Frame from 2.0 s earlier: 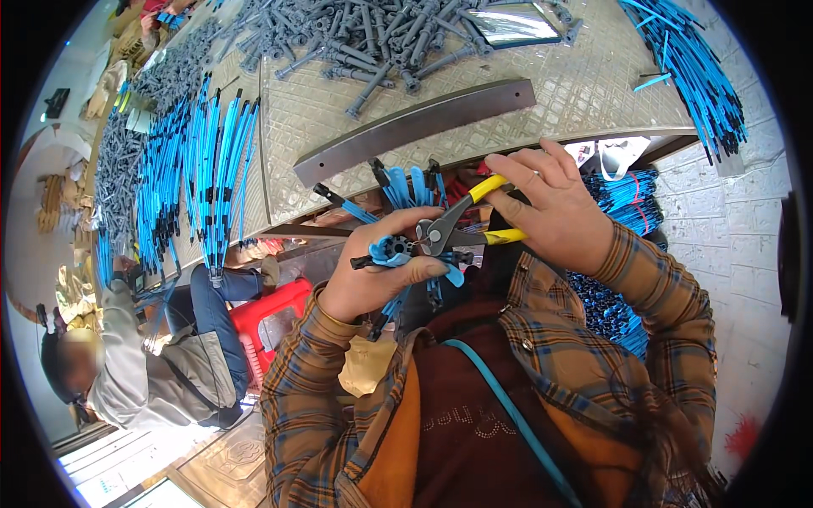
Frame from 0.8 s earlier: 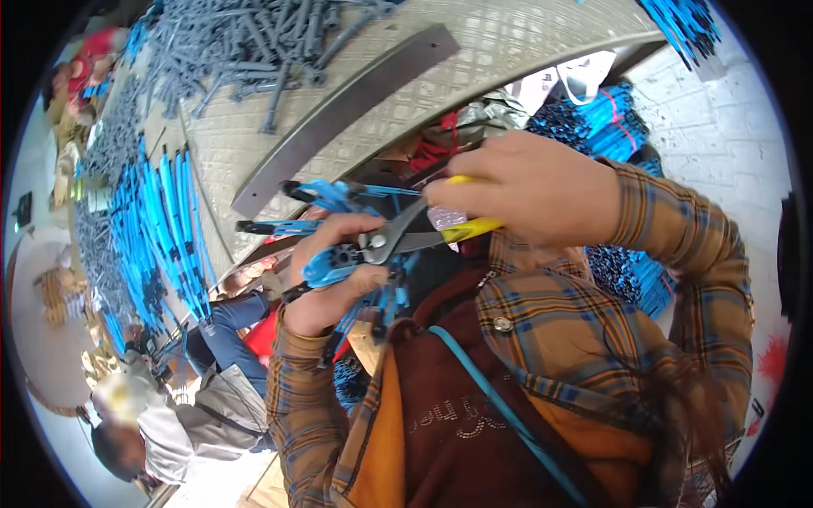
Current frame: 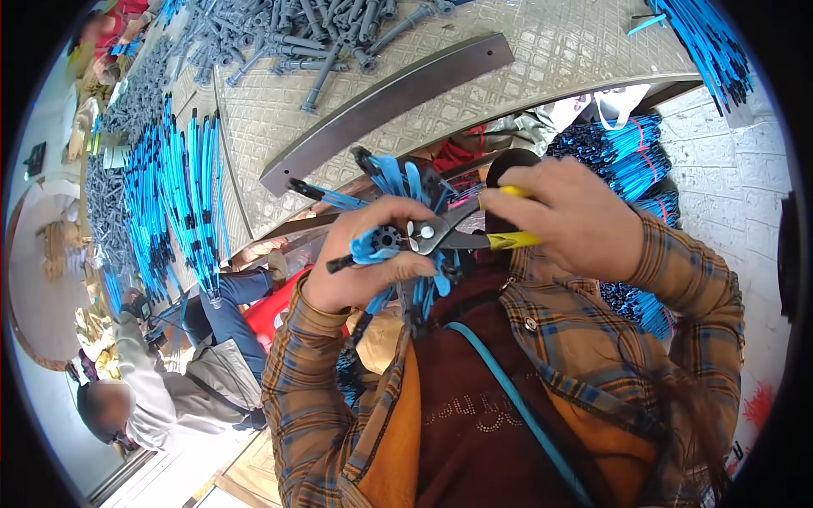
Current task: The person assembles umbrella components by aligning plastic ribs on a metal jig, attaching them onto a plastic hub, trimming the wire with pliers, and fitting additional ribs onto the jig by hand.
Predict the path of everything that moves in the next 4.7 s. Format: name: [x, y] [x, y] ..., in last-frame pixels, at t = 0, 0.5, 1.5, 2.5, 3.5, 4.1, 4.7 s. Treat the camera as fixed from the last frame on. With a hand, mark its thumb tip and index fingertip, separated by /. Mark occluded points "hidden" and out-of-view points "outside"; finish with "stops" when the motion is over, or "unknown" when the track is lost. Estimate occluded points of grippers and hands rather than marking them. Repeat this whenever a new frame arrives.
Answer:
yellow-handled pliers: [467, 227] [487, 254] [493, 248] [565, 19] [582, 27] stops
blue umbrella frame with gray hub: [387, 239] [400, 247] [404, 249] [200, 190] [216, 175] [216, 186] [216, 186]
bunch of blue umbrella ribs: hidden hidden hidden hidden hidden [657, 16] outside
left hand: [434, 281]/[432, 220] [441, 290]/[446, 223] [446, 296]/[451, 228] [188, 112]/[173, 128] [190, 206]/[180, 194] [175, 190]/[152, 182] [417, 127]/[417, 99]
right hand: [534, 284]/[493, 246] [528, 257]/[527, 275] [530, 250]/[525, 264] [602, 57]/[607, 47] [610, 40]/[615, 28] [686, 56]/[692, 53] [689, 43]/[688, 54]

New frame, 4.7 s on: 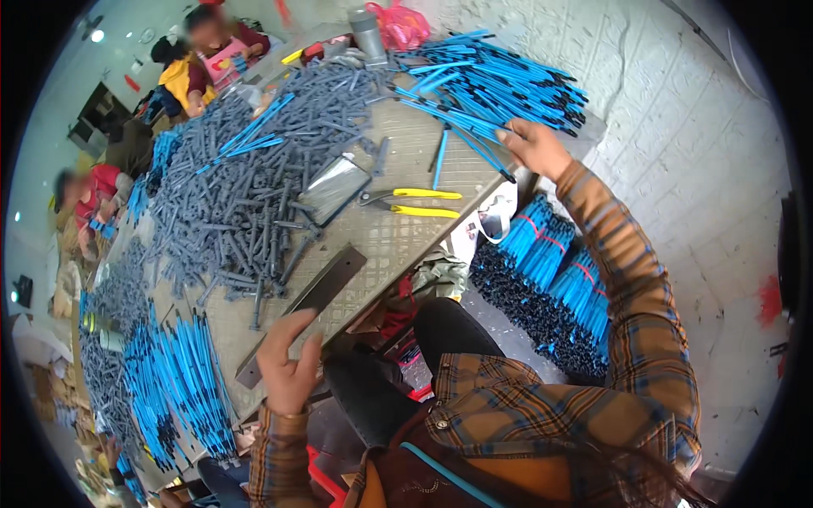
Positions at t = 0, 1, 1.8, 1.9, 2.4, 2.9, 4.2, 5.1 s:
bunch of blue umbrella ribs: [457, 121] [388, 304] [347, 367] [353, 356] [349, 271] [345, 275] [304, 284] [350, 349]
left hand: [313, 333]/[307, 316] [325, 325]/[313, 301] [321, 375]/[343, 347] [323, 350]/[341, 317] [279, 279]/[294, 241] [306, 265]/[292, 248] [261, 275]/[257, 242] [335, 339]/[352, 327]
right hand: [497, 134]/[505, 142] [494, 302]/[508, 292] [512, 159]/[506, 149] [516, 160]/[513, 151] [494, 274]/[492, 280] [482, 309]/[464, 310] [485, 230]/[478, 250] [519, 132]/[522, 127]

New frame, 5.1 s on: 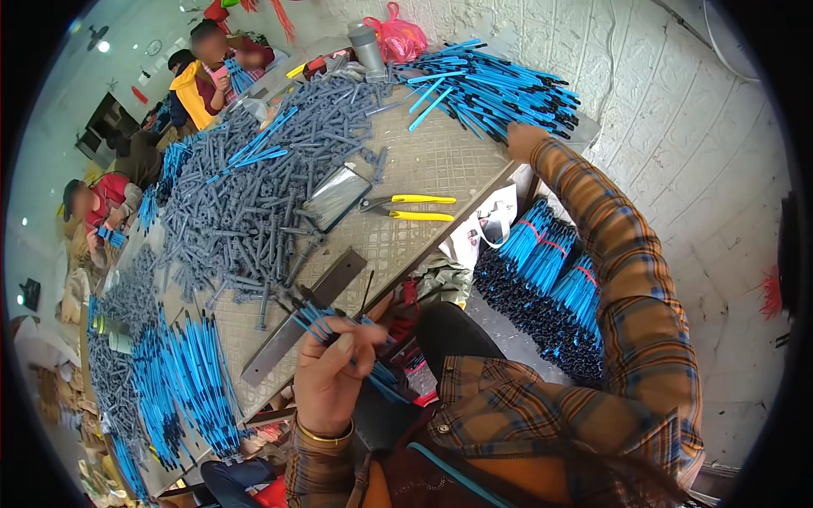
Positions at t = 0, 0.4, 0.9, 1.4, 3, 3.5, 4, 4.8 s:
bunch of blue umbrella ribs: [346, 343] [340, 337] [339, 307] [358, 344] [329, 321] [338, 324] [344, 301] [368, 311]
left hand: [332, 334]/[348, 322] [324, 315]/[330, 281] [300, 291]/[301, 269] [316, 348]/[336, 337] [313, 303]/[318, 283] [326, 305]/[316, 294] [306, 294]/[307, 291] [332, 302]/[343, 278]
right hand: [512, 138]/[515, 134] [458, 164]/[457, 153] [464, 290]/[449, 295] [540, 142]/[540, 134] [502, 278]/[481, 296] [439, 329]/[426, 353] [477, 294]/[460, 272] [597, 271]/[605, 271]

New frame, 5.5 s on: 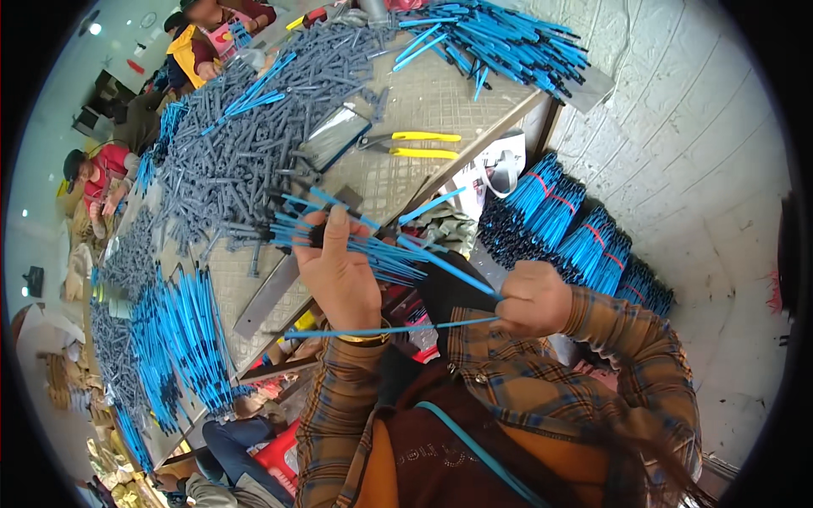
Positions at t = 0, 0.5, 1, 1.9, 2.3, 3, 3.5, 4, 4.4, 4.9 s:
bunch of blue umbrella ribs: [349, 244] [334, 251] [325, 260] [309, 290] [307, 297] [289, 303] [290, 311] [259, 332] [270, 395] [292, 416]
left hand: [333, 214]/[321, 215] [335, 222]/[326, 224] [311, 269]/[313, 256] [323, 290]/[326, 261] [315, 301]/[313, 267] [275, 292]/[263, 286] [265, 313]/[256, 309] [259, 344]/[258, 329] [342, 374]/[348, 370] [353, 407]/[364, 416]
right hand: [498, 324]/[516, 311] [503, 304]/[511, 292] [479, 196]/[468, 186] [480, 63]/[485, 67] [451, 154]/[451, 156] [404, 339]/[403, 330] [398, 331]/[380, 316] [393, 324]/[372, 306] [333, 378]/[268, 324] [316, 386]/[263, 343]

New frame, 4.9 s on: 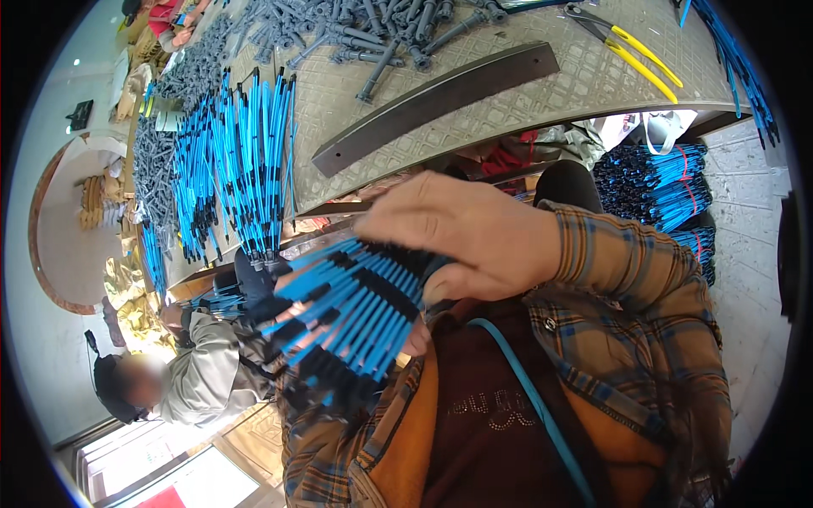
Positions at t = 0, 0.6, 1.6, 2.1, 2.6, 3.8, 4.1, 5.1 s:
bunch of blue umbrella ribs: [356, 302] [353, 328] [387, 212] [404, 170] [410, 154] stops
long dark metal jig: [432, 98] [432, 98] [432, 98] [411, 110] [424, 98] stops
thin metal wire: hidden hidden hidden hidden hidden [409, 107] [407, 119] [402, 132]
left hand: [421, 297]/[426, 310] [375, 291]/[382, 337] [395, 249]/[418, 243] [441, 196]/[451, 175] [442, 188]/[451, 166] [438, 162]/[437, 140] [442, 164]/[441, 143] [445, 174]/[447, 145]
right hand: [438, 313]/[366, 212] [476, 314]/[414, 221] [426, 103]/[374, 128] [511, 81]/[496, 60] outside [456, 108]/[429, 95] [452, 115]/[429, 104] [441, 124]/[431, 119]

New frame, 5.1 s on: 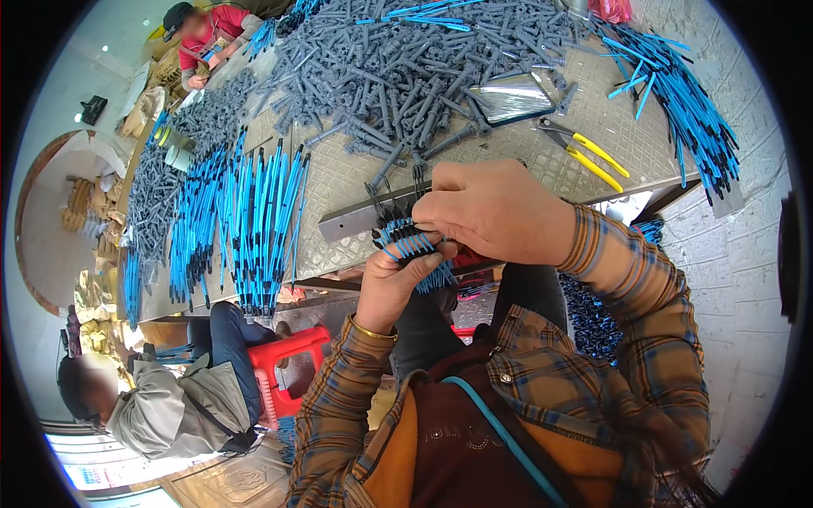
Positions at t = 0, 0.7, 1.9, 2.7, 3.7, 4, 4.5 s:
thin metal wire: hidden hidden hidden [498, 87] [437, 210] [433, 214] [440, 229]
left hand: [434, 260]/[438, 237] [434, 263]/[437, 242] [433, 266]/[436, 251] [425, 260]/[432, 245] [421, 261]/[431, 247] [429, 265]/[435, 251] [431, 271]/[439, 259]
right hand: [441, 222]/[435, 217] [447, 239]/[446, 234] [398, 252]/[405, 244] [511, 94]/[513, 93] [470, 218]/[453, 206] [471, 219]/[455, 206] [461, 238]/[444, 225]

